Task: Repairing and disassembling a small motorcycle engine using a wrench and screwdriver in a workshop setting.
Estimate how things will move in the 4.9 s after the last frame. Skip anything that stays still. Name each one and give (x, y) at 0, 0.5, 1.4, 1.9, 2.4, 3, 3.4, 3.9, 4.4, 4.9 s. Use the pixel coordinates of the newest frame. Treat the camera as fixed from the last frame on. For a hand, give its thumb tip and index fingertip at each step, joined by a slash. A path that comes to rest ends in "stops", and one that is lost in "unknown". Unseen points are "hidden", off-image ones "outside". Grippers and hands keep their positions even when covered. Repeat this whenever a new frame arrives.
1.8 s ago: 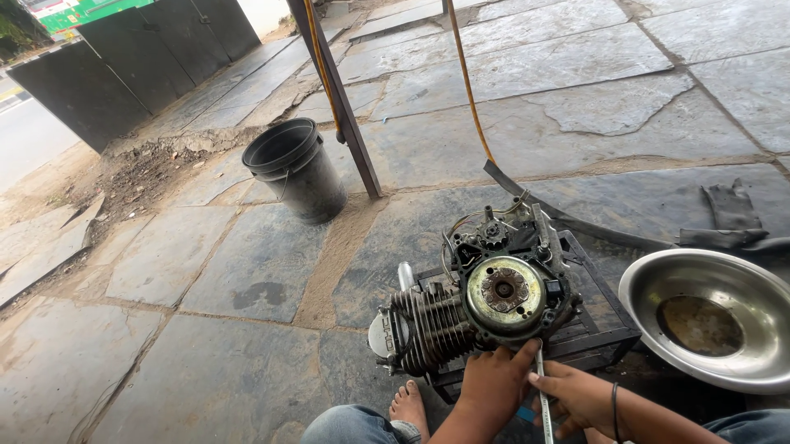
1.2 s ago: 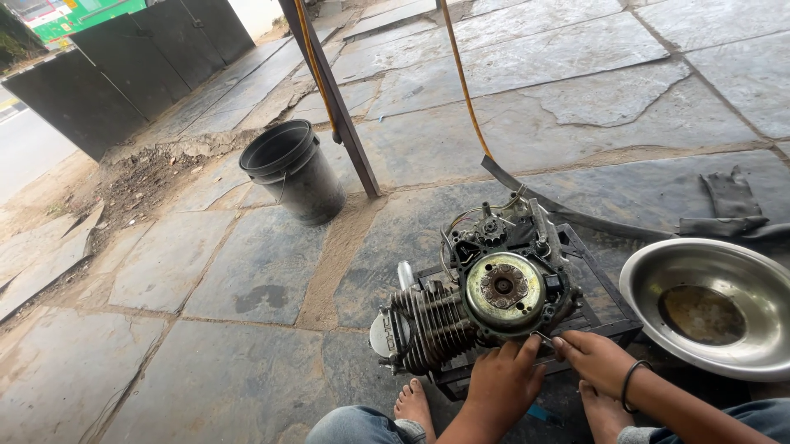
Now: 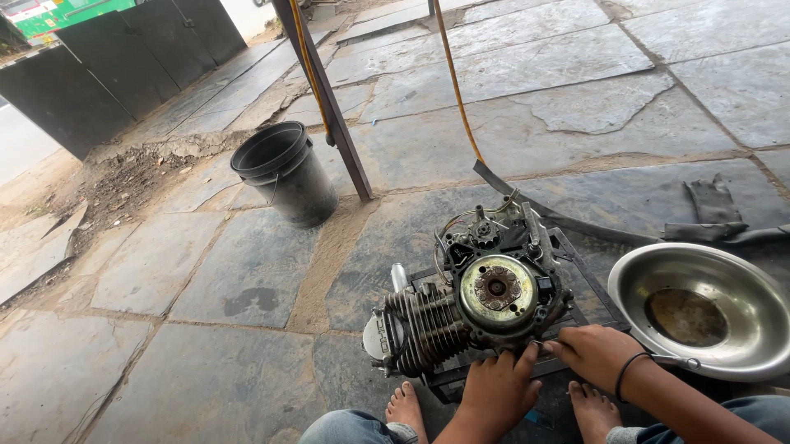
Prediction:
silver ring wrench: (617, 354) (618, 353) (550, 401) (590, 379) (553, 408) (617, 353) (617, 347) (583, 381) (612, 347) (592, 365)
left hand: (537, 389)/(532, 343) (539, 394)/(528, 334) (532, 378)/(528, 338) (536, 377)/(529, 340) (525, 377)/(529, 340) (537, 375)/(534, 342) (538, 372)/(533, 341) (520, 375)/(531, 337) (518, 376)/(531, 336) (520, 384)/(529, 336)
right hand: (550, 346)/(570, 354) (548, 341)/(570, 348) (540, 371)/(540, 379) (550, 346)/(553, 352) (537, 359)/(534, 368) (548, 336)/(562, 351) (548, 340)/(564, 344) (550, 356)/(553, 353) (553, 339)/(568, 342) (548, 346)/(558, 346)

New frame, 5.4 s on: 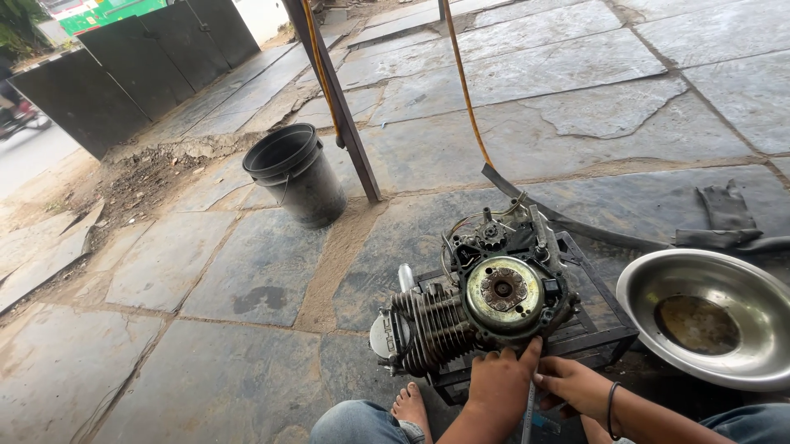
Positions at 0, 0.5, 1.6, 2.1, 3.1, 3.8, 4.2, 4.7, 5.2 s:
silver ring wrench: (531, 402) (532, 399) (518, 372) (500, 371) (573, 399) (620, 346) (577, 402) (616, 358) (612, 351)
left hand: (523, 377)/(534, 338) (523, 375)/(534, 337) (508, 379)/(518, 340) (500, 382)/(490, 379) (534, 404)/(517, 400) (519, 378)/(501, 364) (518, 370)/(506, 366) (538, 378)/(527, 339) (534, 378)/(530, 340)
right hand: (535, 374)/(531, 377) (531, 373)/(528, 374) (522, 356)/(514, 365) (515, 350)/(510, 366) (546, 346)/(537, 365) (548, 349)/(557, 342) (541, 361)/(534, 374) (544, 345)/(561, 352) (543, 342)/(563, 347)

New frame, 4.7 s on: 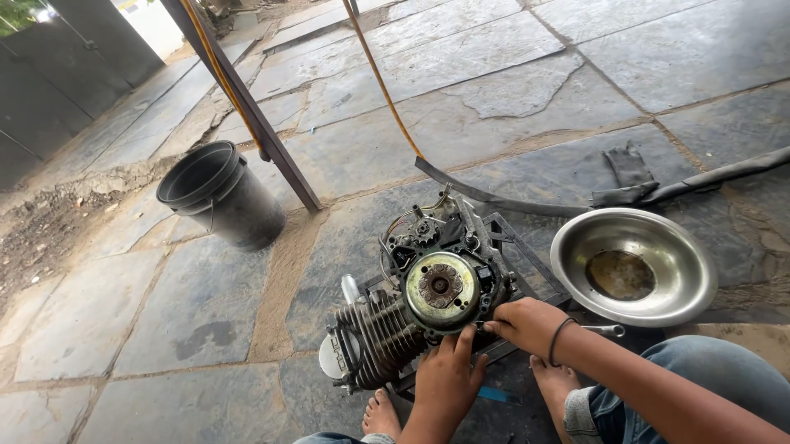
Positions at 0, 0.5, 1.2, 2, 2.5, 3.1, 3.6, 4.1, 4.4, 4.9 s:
silver ring wrench: (549, 327) (546, 320) (549, 325) (549, 314) (554, 321) (491, 382) (537, 329) (537, 312) (538, 308) (520, 368)
right hand: (486, 327)/(504, 330) (486, 324)/(505, 324) (487, 325)/(508, 327) (508, 320)/(524, 316) (511, 335)/(519, 325) (480, 357)/(478, 363) (483, 322)/(492, 324) (484, 329)/(497, 325) (482, 326)/(499, 320) (482, 335)/(486, 343)

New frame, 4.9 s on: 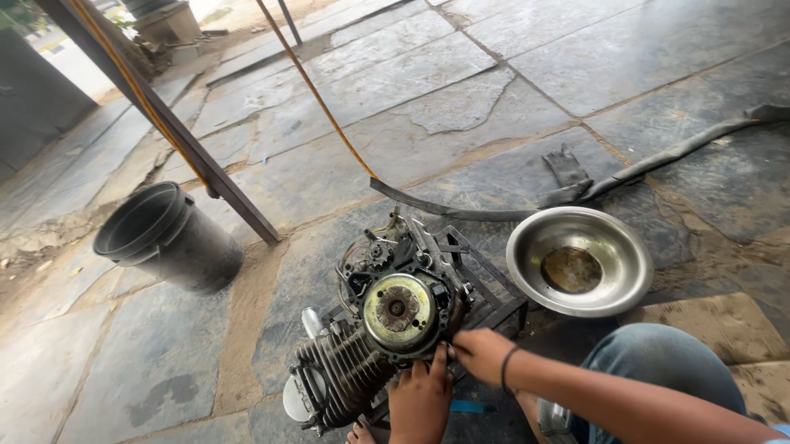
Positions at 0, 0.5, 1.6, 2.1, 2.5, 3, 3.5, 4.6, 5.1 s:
silver ring wrench: (491, 380) (484, 380) (514, 344) (511, 334) (508, 319) (500, 322) (492, 378) (488, 347) (493, 328)
left hand: (445, 378)/(437, 343) (451, 379)/(438, 340) (457, 384)/(446, 349) (458, 387)/(447, 351) (458, 387)/(445, 346) (449, 379)/(440, 337) (448, 379)/(445, 339) (440, 391)/(436, 352) (457, 382)/(455, 347)
right hand: (450, 352)/(456, 360) (451, 354)/(450, 355) (457, 352)/(473, 355) (458, 353)/(477, 352) (456, 349)/(474, 340) (448, 337)/(465, 333) (452, 354)/(453, 359) (470, 341)/(470, 336) (491, 316)/(499, 322)

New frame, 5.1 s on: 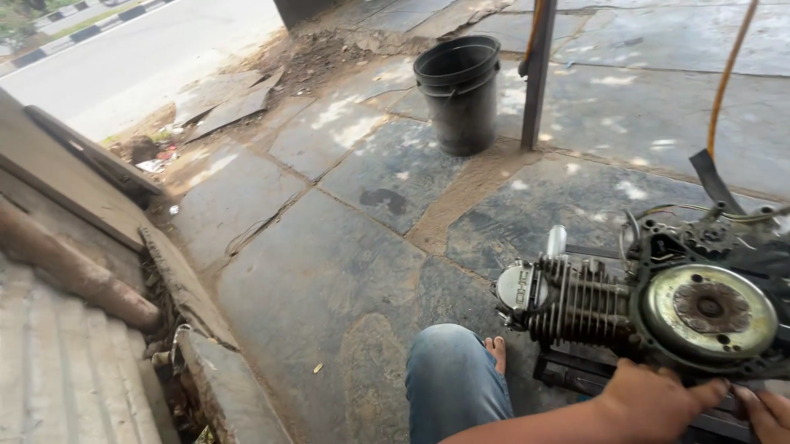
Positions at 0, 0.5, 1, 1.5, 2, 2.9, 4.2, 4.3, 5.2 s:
silver ring wrench: (755, 407) (709, 430) (708, 438) (657, 415) (640, 380) outside outside outside outside
left hand: (693, 415)/(720, 386) (689, 406)/(717, 390) (679, 415)/(707, 385) outside (650, 387)/(610, 376) (700, 416)/(679, 385) (696, 402)/(674, 394) (693, 401)/(670, 392) (659, 405)/(639, 391)
right hand: (734, 390)/(736, 403) (699, 408)/(693, 404) (710, 400)/(684, 403) (692, 374)/(660, 380) (691, 384)/(663, 390) outside/(782, 441) outside (779, 443)/outside (776, 434)/outside

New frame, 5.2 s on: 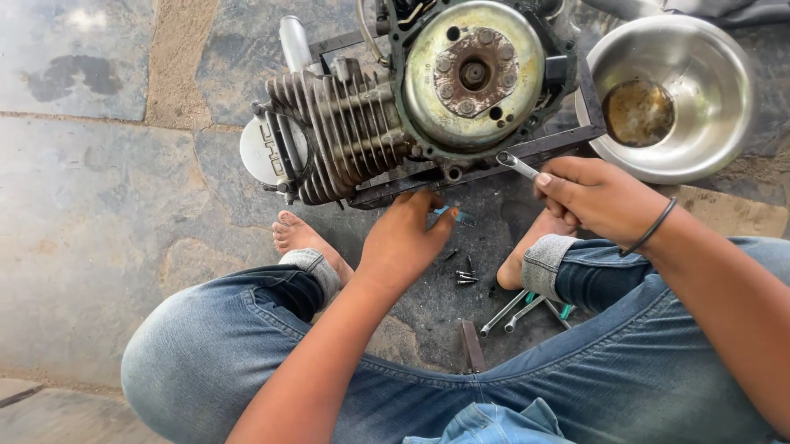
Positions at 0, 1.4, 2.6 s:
silver ring wrench: (565, 197) (550, 224) (538, 213)
left hand: (452, 214)/(435, 205) (529, 234)/(535, 204) (498, 232)/(527, 187)
right hand: (544, 180)/(543, 202) (576, 155)/(527, 149) (559, 179)/(520, 191)

